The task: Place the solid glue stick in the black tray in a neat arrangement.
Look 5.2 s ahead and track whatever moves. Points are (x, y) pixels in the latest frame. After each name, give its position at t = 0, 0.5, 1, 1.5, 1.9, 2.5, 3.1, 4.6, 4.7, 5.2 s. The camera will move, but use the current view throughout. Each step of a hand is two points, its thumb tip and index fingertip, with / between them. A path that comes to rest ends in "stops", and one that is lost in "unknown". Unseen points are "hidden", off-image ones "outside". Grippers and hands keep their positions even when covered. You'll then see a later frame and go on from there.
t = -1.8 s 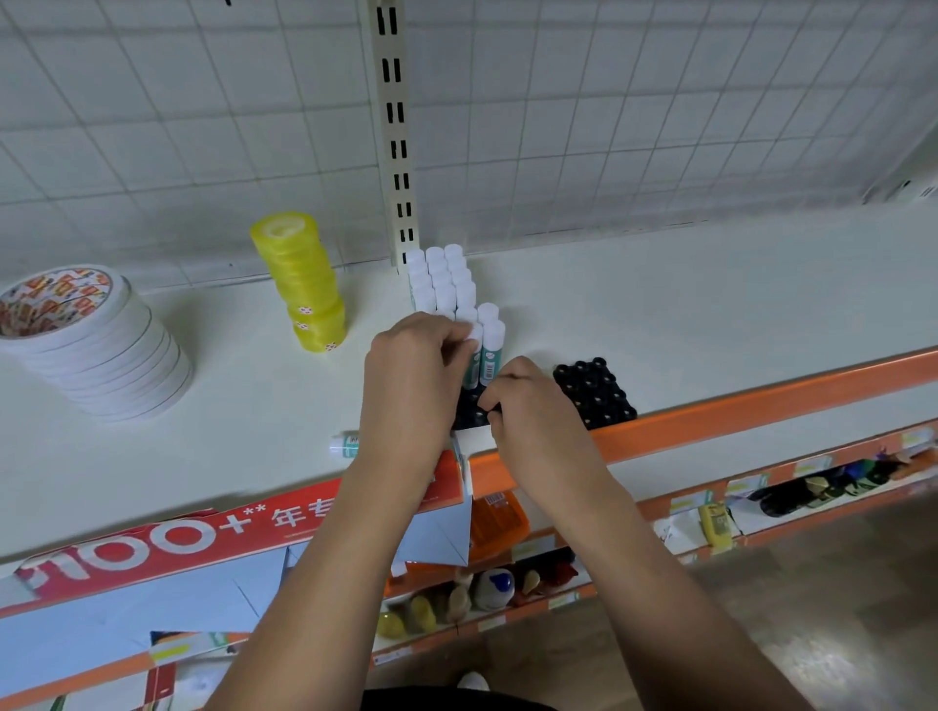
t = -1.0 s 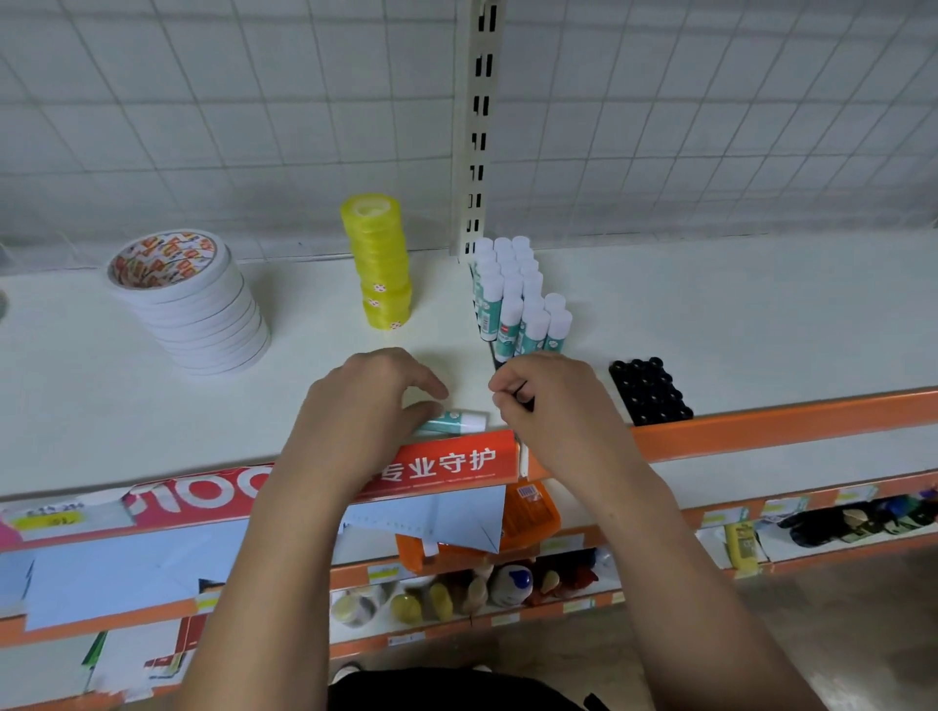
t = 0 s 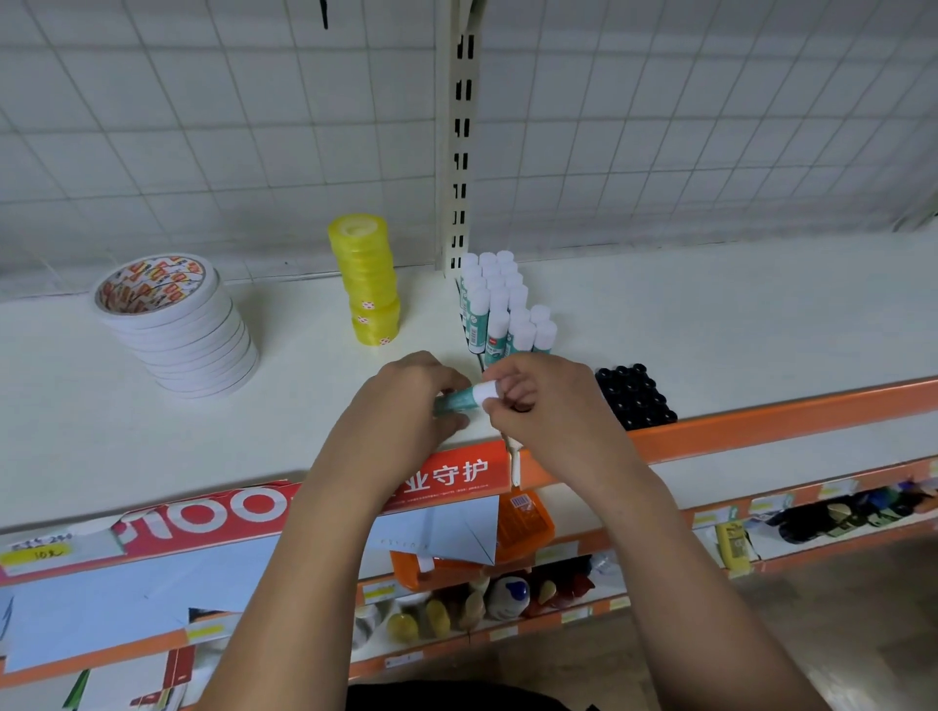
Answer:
white and teal glue stick: (466, 397) (497, 341) (503, 349) stops
white and teal glue stick: hidden hidden hidden hidden hidden hidden hidden outside outside (64, 461)
white and teal glue stick: hidden hidden hidden hidden hidden hidden hidden outside outside (145, 470)
left hand: (463, 407)/(473, 381) (497, 356)/(494, 345) (500, 371)/(490, 368) (477, 379)/(456, 360) (86, 467)/(78, 449) outside outside outside outside (63, 474)/(97, 453)
right hand: (489, 401)/(486, 375) (528, 404)/(510, 393) (531, 405)/(512, 390) (497, 391)/(486, 379) (150, 448)/(150, 423) outside outside outside outside (152, 499)/(170, 449)

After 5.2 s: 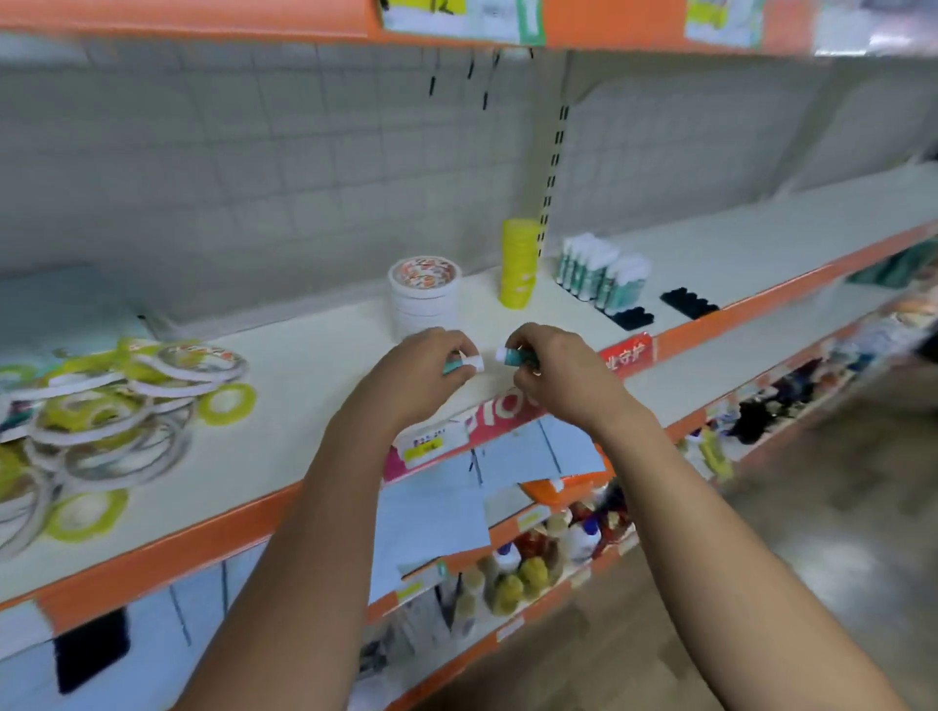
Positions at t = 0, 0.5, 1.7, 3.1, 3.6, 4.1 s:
white and teal glue stick: (463, 364) (595, 330) (635, 307) hidden (625, 334) (623, 325)
white and teal glue stick: (514, 356) (647, 330) (665, 309) (648, 287) (657, 281) (657, 281)
left hand: (477, 365)/(476, 357) (607, 331)/(600, 328) (649, 307)/(641, 300) (640, 314)/(640, 318) (615, 327)/(619, 322) (615, 326)/(618, 316)
right hand: (523, 372)/(514, 347) (649, 343)/(640, 326) (661, 320)/(643, 306) (644, 302)/(644, 295) (651, 315)/(639, 311) (642, 325)/(633, 316)

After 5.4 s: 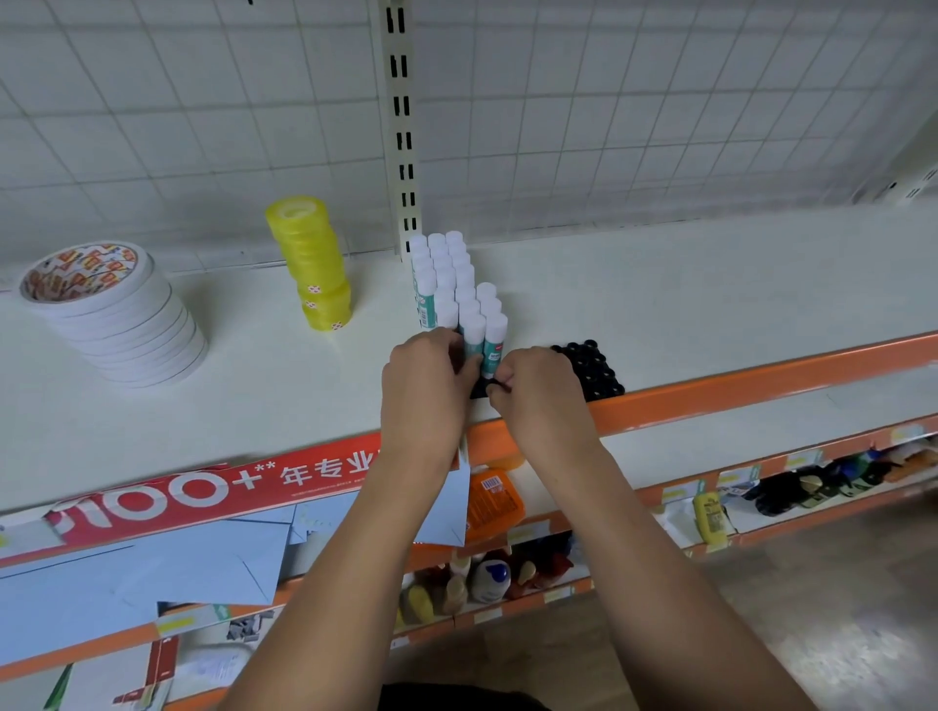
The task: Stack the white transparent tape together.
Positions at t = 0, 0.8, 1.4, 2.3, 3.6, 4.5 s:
left hand: (472, 352)/(464, 360) (121, 406)/(127, 396) outside outside outside outside
right hand: (495, 377)/(504, 390) (160, 419)/(162, 390) outside outside outside outside

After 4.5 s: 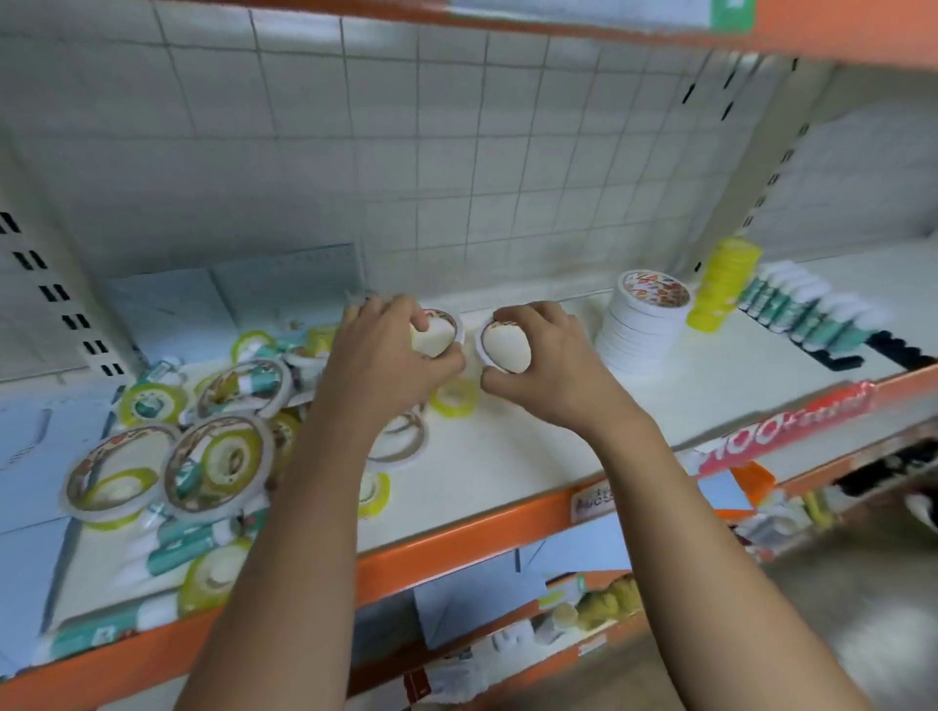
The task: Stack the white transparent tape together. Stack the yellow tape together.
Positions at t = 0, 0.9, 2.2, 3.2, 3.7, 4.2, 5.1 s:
white tape roll: (435, 334) (592, 270) (641, 280) (639, 260) stops
white tape roll: (506, 346) (627, 287) (640, 291) (638, 269) stops
small yellow tape roll: hidden (386, 351) (386, 351) (386, 351) (386, 351) (386, 351) (470, 342)
left hand: (459, 350)/(425, 330) (642, 279)/(602, 263) (698, 308)/(660, 279) (619, 355)/(611, 349) (549, 365)/(534, 353) (422, 399)/(416, 393) (451, 379)/(445, 367)
right hand: (482, 377)/(495, 317) (633, 311)/(627, 255) (676, 330)/(683, 310) (646, 353)/(651, 340) (572, 364)/(566, 366) (445, 391)/(435, 404) (460, 361)/(454, 323)

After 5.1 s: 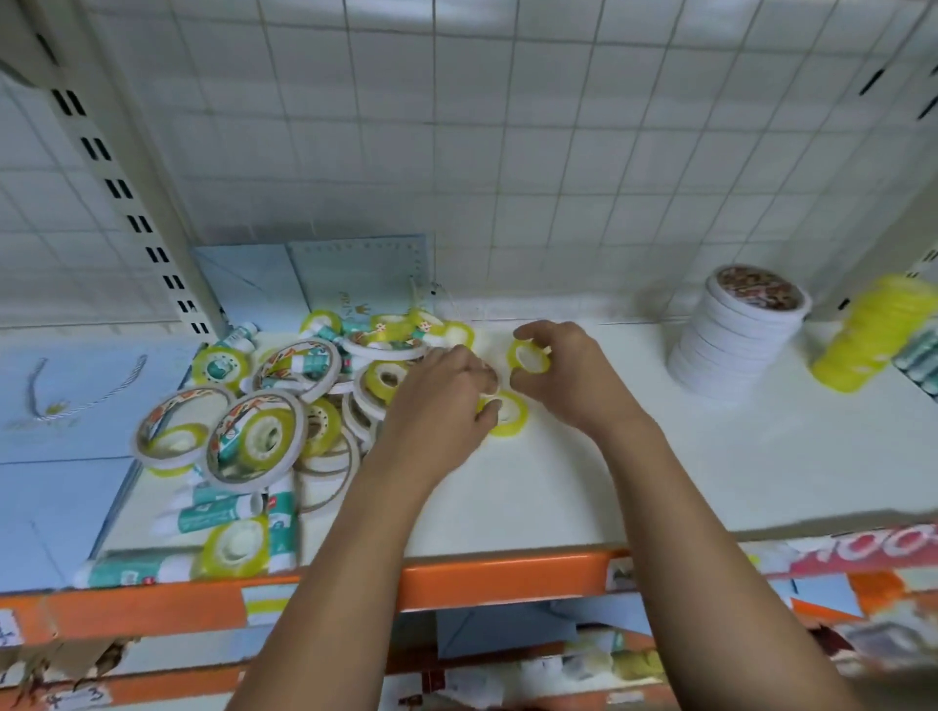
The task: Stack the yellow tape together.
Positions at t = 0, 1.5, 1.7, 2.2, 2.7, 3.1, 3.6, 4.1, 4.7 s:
small yellow tape roll: (481, 402) (834, 446) (861, 433) (890, 409) (881, 408) (884, 404) stops
small yellow tape roll: (531, 356) (874, 430) (878, 412) (883, 411) (875, 419) (879, 414) stops
left hand: (498, 395)/(496, 380) (853, 460)/(828, 437) (882, 449)/(854, 425) (908, 422)/(878, 392) (884, 433)/(840, 395) (881, 423)/(847, 407) (874, 425)/(833, 403) (875, 424)/(830, 410) (668, 448)/(634, 432)
right hand: (513, 376)/(515, 333) (866, 447)/(858, 400) (875, 429)/(870, 375) (909, 430)/(888, 383) (914, 433)/(893, 392) (909, 428)/(892, 396) (898, 422)/(887, 395) (903, 430)/(892, 401) (696, 439)/(685, 440)

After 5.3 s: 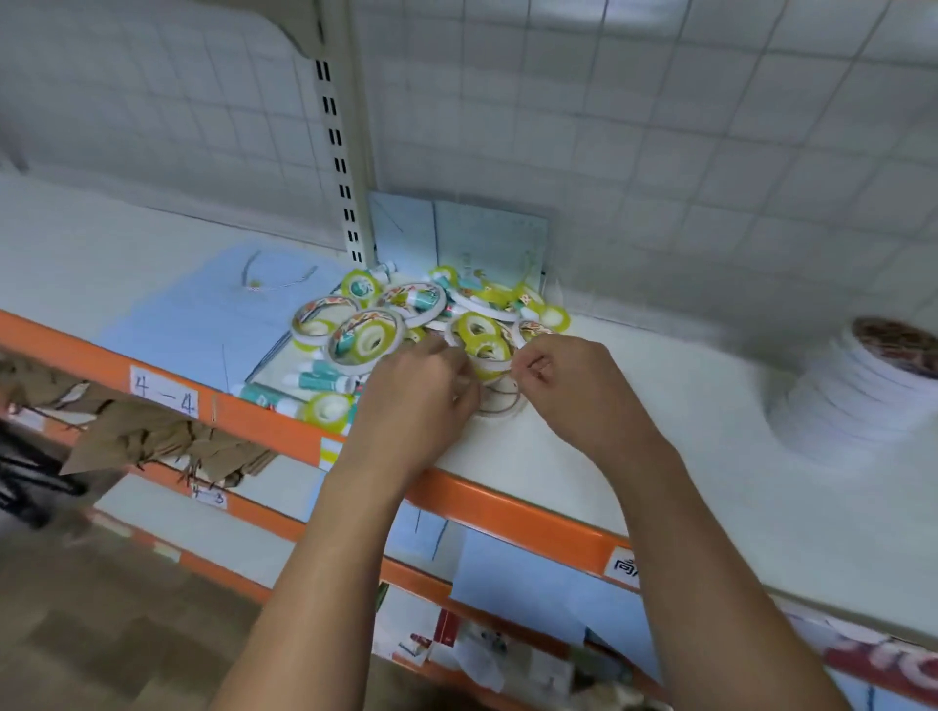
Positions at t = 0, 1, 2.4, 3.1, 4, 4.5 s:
small yellow tape roll: hidden (466, 328) (795, 475) outside outside outside
small yellow tape roll: (490, 356) (488, 346) (892, 507) outside outside outside
left hand: (472, 379)/(462, 376) (453, 322)/(466, 313) (820, 502)/(813, 458) outside outside outside
right hand: (525, 368)/(512, 374) (494, 348)/(489, 331) (839, 526)/(861, 470) outside outside outside

